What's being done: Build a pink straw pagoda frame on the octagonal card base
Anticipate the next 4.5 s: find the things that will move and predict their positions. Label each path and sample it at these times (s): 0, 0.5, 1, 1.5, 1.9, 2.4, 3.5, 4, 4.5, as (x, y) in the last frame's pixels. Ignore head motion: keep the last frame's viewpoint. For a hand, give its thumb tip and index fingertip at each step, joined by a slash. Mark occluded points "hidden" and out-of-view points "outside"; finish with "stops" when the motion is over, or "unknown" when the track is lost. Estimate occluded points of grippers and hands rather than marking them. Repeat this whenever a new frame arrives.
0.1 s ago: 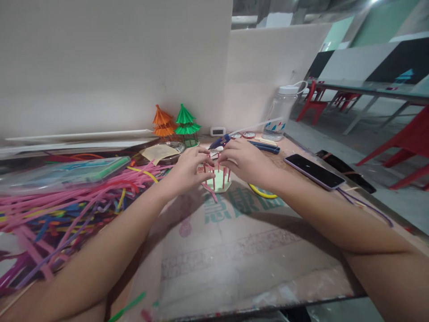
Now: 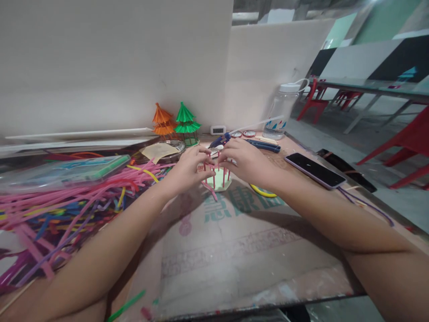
long bent pink straw: (208, 186) (208, 186) (209, 186) (208, 186) (214, 190) (215, 192) (215, 192) (207, 184) (207, 185)
left hand: (215, 174)/(214, 168) (216, 174)/(214, 171) (216, 174)/(213, 172) (218, 170)/(216, 160) (221, 168)/(220, 160) (219, 166)/(219, 165) (218, 169)/(221, 168) (211, 167)/(213, 156) (213, 171)/(217, 162)
right hand: (218, 163)/(220, 166) (218, 163)/(220, 168) (216, 164)/(219, 168) (232, 172)/(231, 175) (224, 174)/(219, 176) (223, 176)/(221, 182) (224, 175)/(221, 182) (229, 170)/(227, 170) (216, 161)/(216, 165)

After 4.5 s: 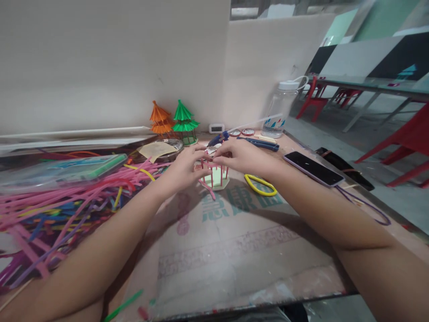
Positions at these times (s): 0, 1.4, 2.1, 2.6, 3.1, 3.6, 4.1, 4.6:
long bent pink straw: (204, 183) (210, 188) stops
left hand: (210, 170)/(215, 160) (216, 167)/(216, 160) (216, 166)/(217, 165) (217, 166)/(218, 166) (217, 168)/(221, 166) (215, 166)/(216, 164) (214, 166)/(217, 166) (221, 171)/(221, 160)
right hand: (214, 160)/(214, 164) (223, 174)/(220, 171) (222, 175)/(218, 176) stops

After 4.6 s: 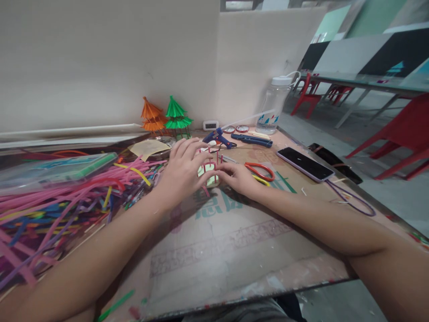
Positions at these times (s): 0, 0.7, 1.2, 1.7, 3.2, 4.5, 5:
long bent pink straw: (205, 189) (196, 180) (203, 186) (206, 186) (200, 179) (192, 175) (193, 177)
left hand: (214, 169)/(213, 157) (194, 166)/(187, 162) (210, 180)/(211, 161) (208, 178)/(209, 169) (204, 162)/(202, 144) (193, 153)/(199, 155) (197, 159)/(201, 162)
right hand: (215, 172)/(212, 173) (224, 162)/(230, 165) (221, 171)/(210, 159) (213, 165)/(206, 162) (219, 167)/(222, 171) (220, 163)/(221, 158) (220, 164)/(220, 158)

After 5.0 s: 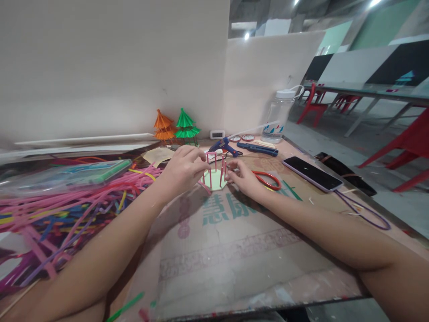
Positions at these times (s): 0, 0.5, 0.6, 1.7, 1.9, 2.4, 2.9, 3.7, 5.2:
long bent pink straw: (202, 183) (202, 184) (202, 184) (202, 168) (202, 163) (205, 164) (205, 164) (203, 181) (224, 155)
left hand: (206, 166)/(209, 170) (206, 167)/(209, 170) (205, 166)/(209, 169) (211, 182)/(211, 167) (211, 180)/(207, 155) (209, 181)/(209, 184) (210, 181)/(208, 186) (200, 186)/(198, 190) (205, 164)/(201, 173)
right hand: (227, 172)/(227, 166) (227, 172)/(226, 166) (227, 173)/(226, 166) (219, 171)/(217, 175) (220, 171)/(217, 176) (220, 174)/(215, 175) (220, 174)/(216, 175) (227, 165)/(227, 169) (237, 152)/(232, 154)

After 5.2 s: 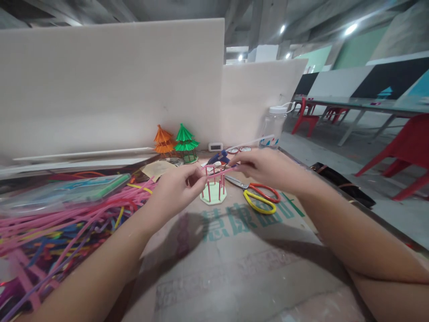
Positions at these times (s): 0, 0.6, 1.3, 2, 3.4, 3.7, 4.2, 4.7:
long bent pink straw: (222, 170) (240, 172) (215, 175) stops
left hand: (204, 179)/(200, 188) (219, 195)/(217, 199) (215, 183)/(209, 189) (210, 184)/(208, 190) (206, 180)/(209, 178) (207, 180)/(208, 179) (207, 180)/(207, 180) (214, 184)/(214, 177)
right hand: (235, 166)/(230, 169) (237, 154)/(232, 162) (220, 182)/(222, 184) (218, 181)/(219, 184) (218, 178)/(213, 180) (218, 178)/(213, 181) (222, 179)/(219, 179) (219, 179)/(219, 179)

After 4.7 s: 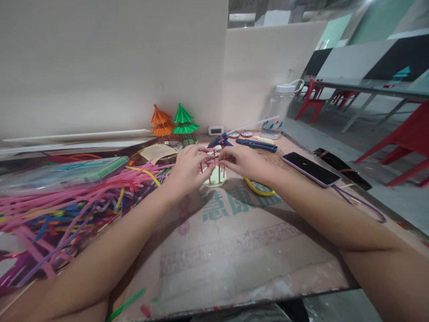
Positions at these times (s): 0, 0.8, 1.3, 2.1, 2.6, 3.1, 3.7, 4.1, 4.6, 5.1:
left hand: (214, 166)/(215, 160) (217, 165)/(217, 164) (204, 158)/(206, 159) (206, 161)/(207, 161) (206, 161)/(207, 162) (207, 161)/(207, 164) (219, 168)/(217, 164) (218, 166)/(218, 163) (218, 167)/(218, 163) (203, 160)/(207, 161)

